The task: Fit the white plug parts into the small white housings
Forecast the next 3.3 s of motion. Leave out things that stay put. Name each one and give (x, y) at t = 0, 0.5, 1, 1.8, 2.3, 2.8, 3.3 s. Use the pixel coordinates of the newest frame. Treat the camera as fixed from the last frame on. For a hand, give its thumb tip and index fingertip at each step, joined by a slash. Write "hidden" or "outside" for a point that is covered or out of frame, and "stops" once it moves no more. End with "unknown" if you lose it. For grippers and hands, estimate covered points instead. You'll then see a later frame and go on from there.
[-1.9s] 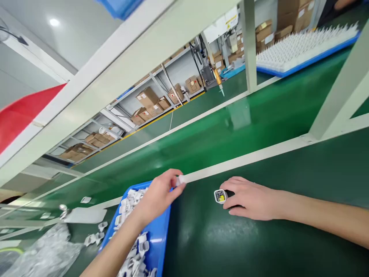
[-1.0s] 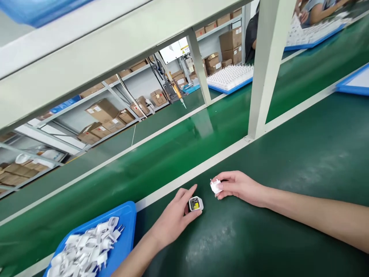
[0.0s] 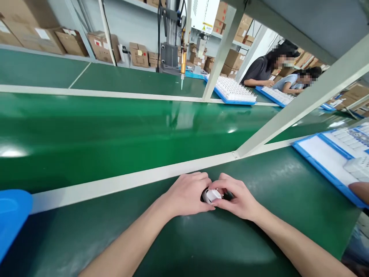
left hand: (215, 207)/(209, 196) (213, 210)/(208, 198) (214, 211)/(208, 197) (215, 214)/(209, 197) (216, 214)/(209, 197) (221, 215)/(208, 198) (220, 210)/(210, 200)
right hand: (212, 204)/(211, 194) (217, 199)/(213, 198) (212, 202)/(209, 191) (217, 203)/(213, 193) (215, 206)/(211, 197) (214, 209)/(206, 200) (215, 204)/(215, 202)

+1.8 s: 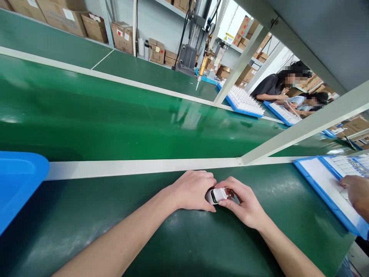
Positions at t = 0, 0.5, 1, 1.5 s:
right hand: (221, 200)/(217, 190) (219, 203)/(215, 193) (218, 205)/(210, 195) (219, 201)/(219, 199)

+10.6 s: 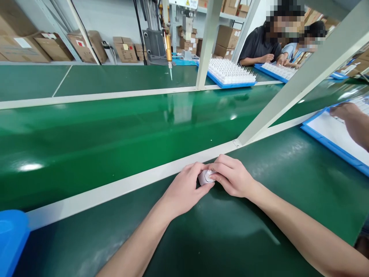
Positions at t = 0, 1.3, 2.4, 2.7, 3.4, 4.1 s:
white two-pin plug part: (209, 176) (206, 177) (212, 179) (214, 176) (212, 180) (210, 184)
left hand: (213, 182)/(210, 175) (210, 183)/(212, 169) (216, 190)/(208, 180) stops
right hand: (213, 173)/(209, 175) (208, 178)/(208, 182) (210, 176)/(211, 172) (213, 184)/(212, 173) (212, 184)/(212, 181) (210, 188)/(211, 188)

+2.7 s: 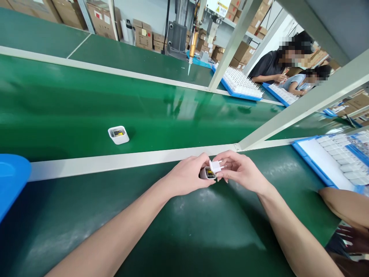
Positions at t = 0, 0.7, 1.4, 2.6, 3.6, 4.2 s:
small white housing with circuit board: (208, 174) (204, 174) (204, 174) (207, 173) (209, 164) (208, 164)
white two-pin plug part: (216, 166) (213, 170) (211, 173) (214, 170) (210, 159) (210, 159)
left hand: (214, 181)/(207, 171) (214, 181)/(207, 172) (213, 182)/(208, 172) (218, 182)/(213, 168) (216, 173)/(215, 161) (214, 174)/(215, 160)
right hand: (214, 173)/(214, 163) (212, 173)/(212, 171) (210, 176)/(210, 177) (217, 163)/(220, 166) (214, 168)/(213, 160) (217, 162)/(215, 155)

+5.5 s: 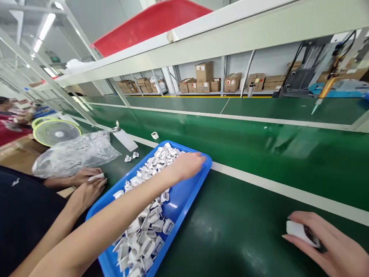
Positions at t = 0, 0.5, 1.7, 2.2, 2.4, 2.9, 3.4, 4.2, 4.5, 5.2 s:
small white housing with circuit board: (301, 233) (289, 228) (311, 211) (313, 213) stops
white two-pin plug part: hidden (270, 194) (325, 211) (324, 211) (325, 211) (323, 211) (324, 212) (333, 214) (326, 211) (323, 212)
left hand: (198, 175)/(198, 170) (274, 196)/(269, 194) (326, 223)/(317, 214) (327, 224)/(318, 215) (326, 225)/(321, 214) (327, 224)/(320, 215) (327, 224)/(321, 215) (329, 226)/(324, 215) (329, 225)/(323, 215) (327, 223)/(323, 215)
right hand: (289, 240)/(287, 222) (308, 229)/(317, 204) (332, 215)/(325, 212) (331, 216)/(324, 212) (333, 217)/(325, 213) (332, 216)/(325, 212) (332, 216)/(324, 213) (332, 215)/(333, 213) (328, 211)/(328, 212) (328, 216)/(321, 213)

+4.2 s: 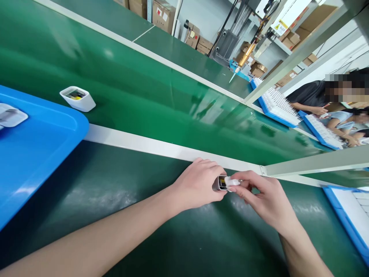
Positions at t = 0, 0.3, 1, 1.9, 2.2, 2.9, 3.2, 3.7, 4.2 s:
white two-pin plug part: (232, 183) (228, 182) (224, 182) (225, 182) (226, 182) (233, 182) (238, 185) (225, 183) (225, 183)
right hand: (232, 186)/(231, 181) (230, 182)/(229, 182) (227, 185)/(223, 184) (240, 180)/(238, 170) (224, 182)/(225, 181) (233, 182)/(230, 174) (234, 193)/(231, 179) (231, 185)/(227, 186) (230, 186)/(224, 185)

